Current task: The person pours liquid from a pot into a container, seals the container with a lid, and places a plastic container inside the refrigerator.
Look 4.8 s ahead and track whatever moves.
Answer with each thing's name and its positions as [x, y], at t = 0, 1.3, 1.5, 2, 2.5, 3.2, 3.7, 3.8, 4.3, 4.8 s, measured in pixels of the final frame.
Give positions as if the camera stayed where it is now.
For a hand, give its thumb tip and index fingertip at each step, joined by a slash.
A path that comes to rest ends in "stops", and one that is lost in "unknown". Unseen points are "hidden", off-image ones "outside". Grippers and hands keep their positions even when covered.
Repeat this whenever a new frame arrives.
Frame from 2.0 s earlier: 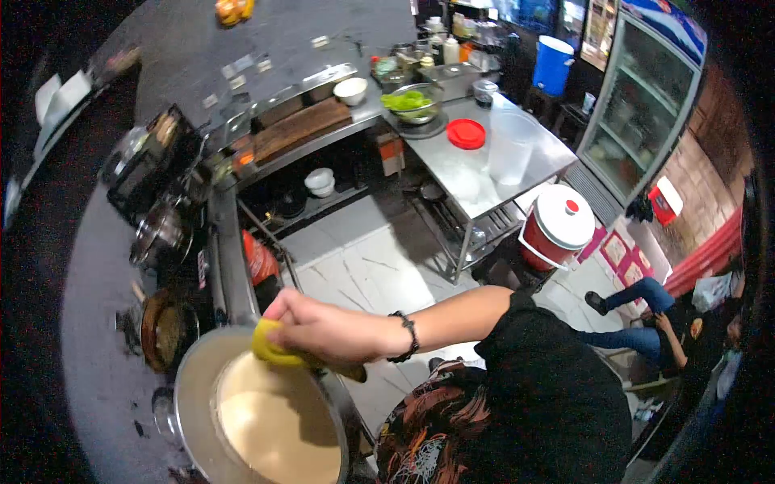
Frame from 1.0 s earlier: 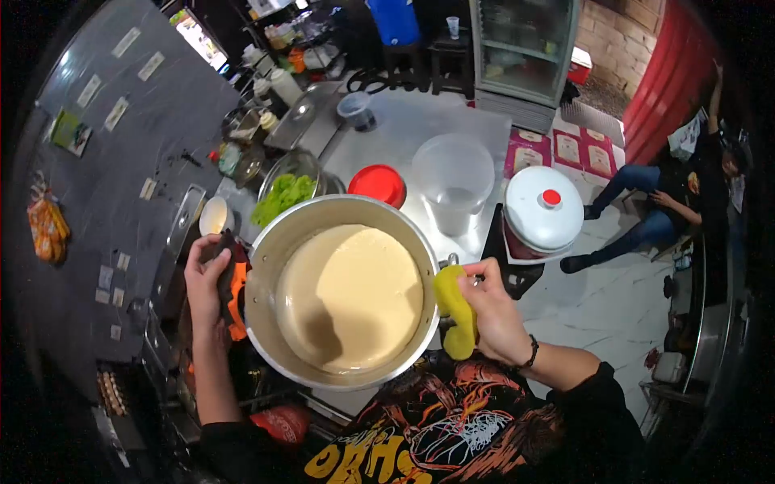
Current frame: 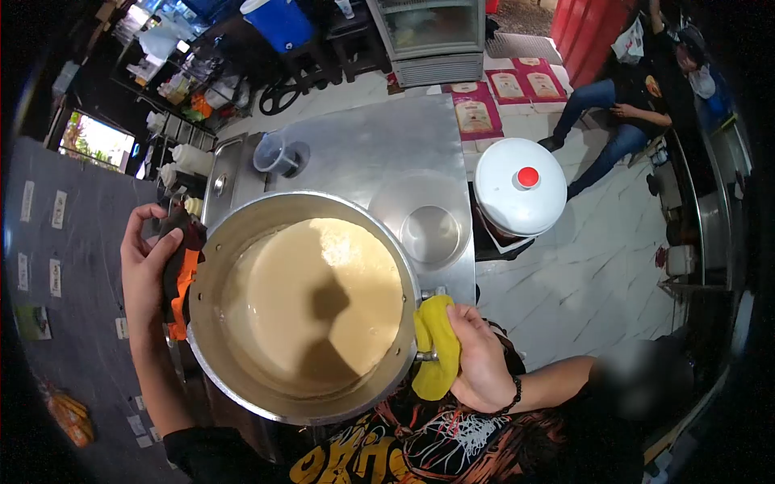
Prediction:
large metal pot: [305, 307] [333, 262] [330, 262] [325, 261] [330, 264] [342, 249] [386, 223] [397, 214] [431, 189] [438, 186]
yellow pot holder: [436, 346] [452, 326] [450, 326] [452, 327] [457, 330] [462, 328] [482, 320] [485, 317] [491, 312] [478, 319]
orange and gray pot holder: [180, 271] [194, 190] [193, 186] [191, 178] [198, 163] [217, 125] [275, 83] [293, 74] [363, 49] [410, 52]
left hand: [176, 229]/[163, 210] [206, 143]/[188, 128] [208, 137]/[192, 121] [212, 125]/[195, 110] [232, 107]/[215, 94] [262, 76]/[251, 57] [332, 49]/[315, 32] [348, 45]/[332, 28] [418, 50]/[392, 29] [448, 65]/[429, 45]
right hand: [453, 307]/[443, 312] [465, 283]/[453, 292] [462, 284]/[450, 292] [458, 286]/[443, 289] [465, 288]/[439, 292] [467, 288]/[439, 288] [485, 280]/[468, 285] [489, 279]/[473, 288] [494, 289]/[468, 292] [475, 287]/[465, 284]

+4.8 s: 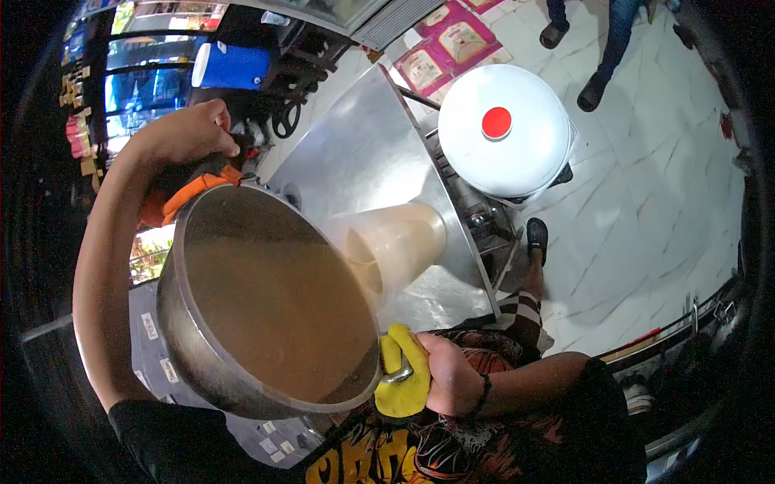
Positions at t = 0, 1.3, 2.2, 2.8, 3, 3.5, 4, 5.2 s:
orange and gray pot holder: [194, 189] [198, 175] [201, 172] [194, 179] [191, 185] [192, 200] stops
left hand: [232, 152]/[222, 133] [242, 137]/[230, 118] [246, 138]/[235, 116] [239, 141]/[225, 127] [233, 141]/[221, 131] [221, 156]/[216, 147] stops
right hand: [407, 332]/[382, 340] [408, 329]/[382, 337] [408, 327]/[381, 337] [404, 330]/[376, 340] [405, 333]/[379, 340] [409, 333]/[386, 340] [401, 348]/[383, 353] [406, 338]/[385, 347]

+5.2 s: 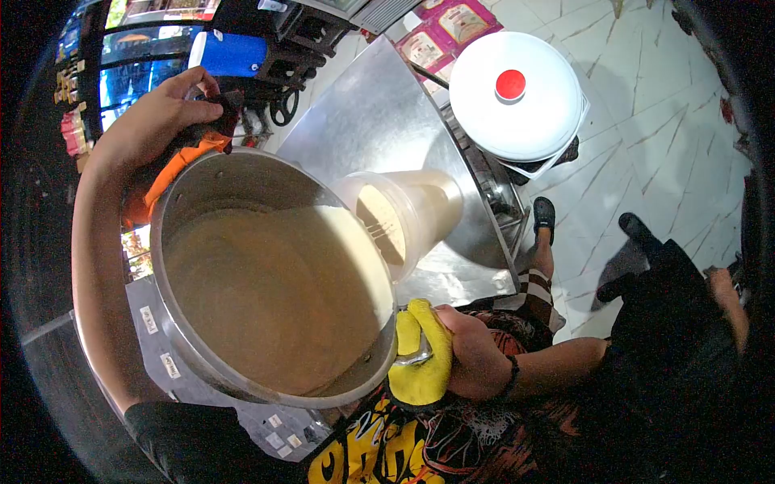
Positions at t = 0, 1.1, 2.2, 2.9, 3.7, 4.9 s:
large metal pot: [274, 278] [276, 278] [253, 287] [244, 294] [252, 294] [258, 297]
yellow pot holder: [420, 352] [414, 359] [407, 357] [407, 355] [411, 362] [407, 365]
orange and gray pot holder: [182, 157] [189, 161] [173, 187] [171, 185] [167, 175] [166, 173]
left hand: [219, 107]/[215, 102] [211, 106]/[219, 80] [175, 131]/[167, 122] [171, 131]/[162, 122] [170, 120]/[173, 120] [178, 123]/[175, 117]
right hand: [424, 315]/[401, 325] [410, 369]/[394, 356] [426, 369]/[401, 376] [417, 366]/[400, 363] [422, 320]/[397, 327] [418, 333]/[393, 332]

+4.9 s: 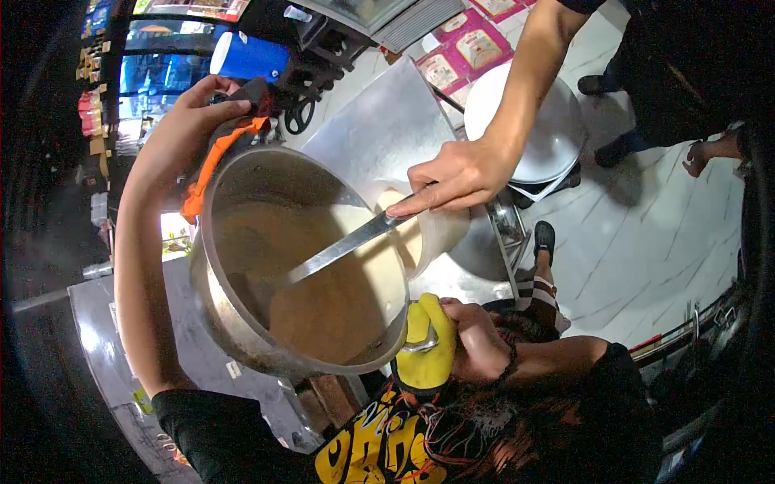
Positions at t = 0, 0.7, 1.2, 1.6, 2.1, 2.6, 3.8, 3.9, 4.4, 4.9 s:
orange and gray pot holder: [224, 140] [227, 141] [226, 137] [231, 131] [233, 131] [231, 128] [234, 128] [234, 127] [238, 122] [239, 120]
left hand: [247, 97]/[240, 93] [252, 103]/[247, 93] [254, 100]/[243, 91] [260, 91]/[249, 85] [262, 93]/[251, 87] [262, 91]/[253, 85] [265, 88]/[255, 82] [266, 88]/[256, 83] [270, 83]/[260, 80] [273, 81]/[262, 78]
right hand: [437, 312]/[414, 312] [434, 305]/[414, 308] [430, 311]/[412, 311] [430, 310]/[415, 310] [433, 309]/[414, 311] [438, 307]/[414, 314] [437, 309]/[415, 316] [435, 306]/[414, 313] [453, 311]/[415, 315] [440, 307]/[412, 320]

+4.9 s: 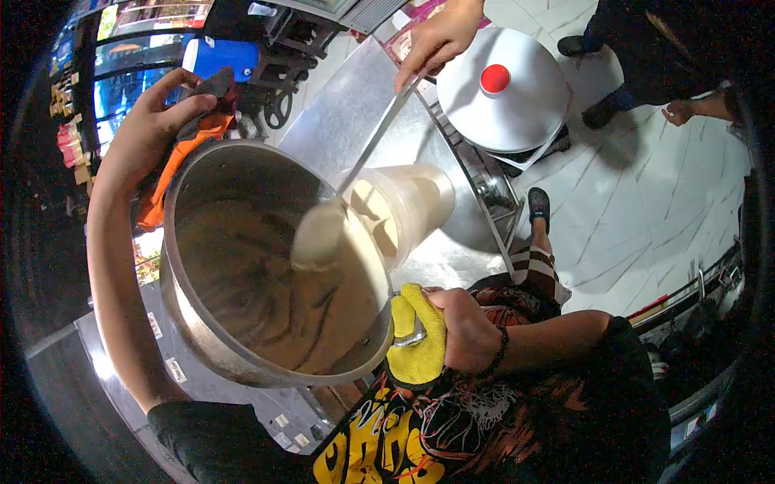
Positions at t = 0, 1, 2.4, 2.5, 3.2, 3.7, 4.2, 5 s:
orange and gray pot holder: [186, 139] [188, 136] [186, 142] [185, 143] [183, 148] [183, 149] [184, 155] [185, 147]
left hand: [210, 94]/[204, 91] [213, 90]/[205, 88] [209, 98]/[204, 97] [208, 98]/[203, 97] [202, 106]/[199, 98] [201, 105]/[196, 98] [198, 113]/[194, 108] [203, 102]/[199, 98]
right hand: [422, 297]/[397, 312] [411, 309]/[393, 312] [412, 307]/[392, 312] [413, 307]/[393, 312] [413, 300]/[393, 303] [412, 313]/[394, 320] [413, 301]/[392, 303] [418, 301]/[392, 305]

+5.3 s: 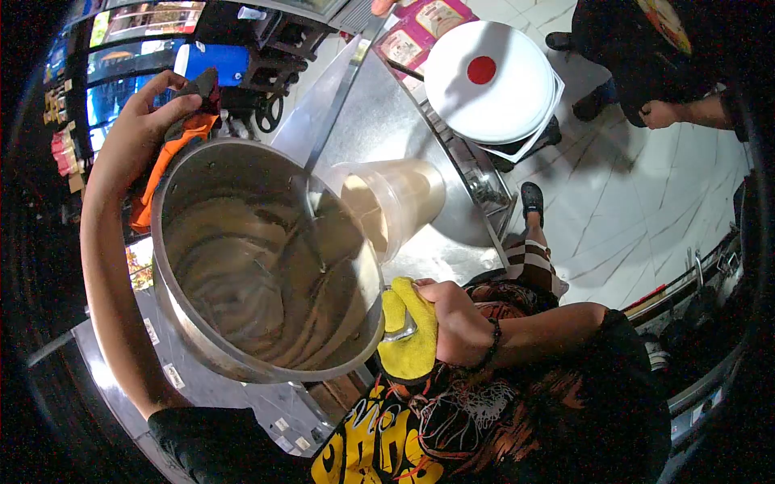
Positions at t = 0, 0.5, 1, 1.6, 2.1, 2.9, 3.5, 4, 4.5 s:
large metal pot: [268, 260] [266, 260] [263, 262] [266, 261] [264, 263] [261, 277] [228, 334] [202, 371] [252, 413]
yellow pot holder: [407, 328] [406, 330] [406, 331] [407, 329] [406, 330] [400, 336] [390, 358] [362, 408] outside
orange and gray pot holder: [176, 140] [174, 138] [174, 144] [175, 140] [174, 142] [161, 179] [135, 291] [123, 325] [144, 318]
left hand: [194, 93]/[189, 91] [194, 92]/[191, 88] [191, 99]/[190, 94] [193, 95]/[190, 93] [191, 96]/[188, 94] [160, 138]/[158, 126] [117, 276]/[112, 260] [97, 321]/[96, 307] [94, 315]/[91, 296]
right hand: [413, 297]/[392, 302] [405, 297]/[385, 298] [406, 296]/[385, 299] [411, 298]/[392, 301] [410, 299]/[390, 302] [405, 293]/[390, 293] [395, 319]/[387, 317] [342, 390]/[328, 372] outside

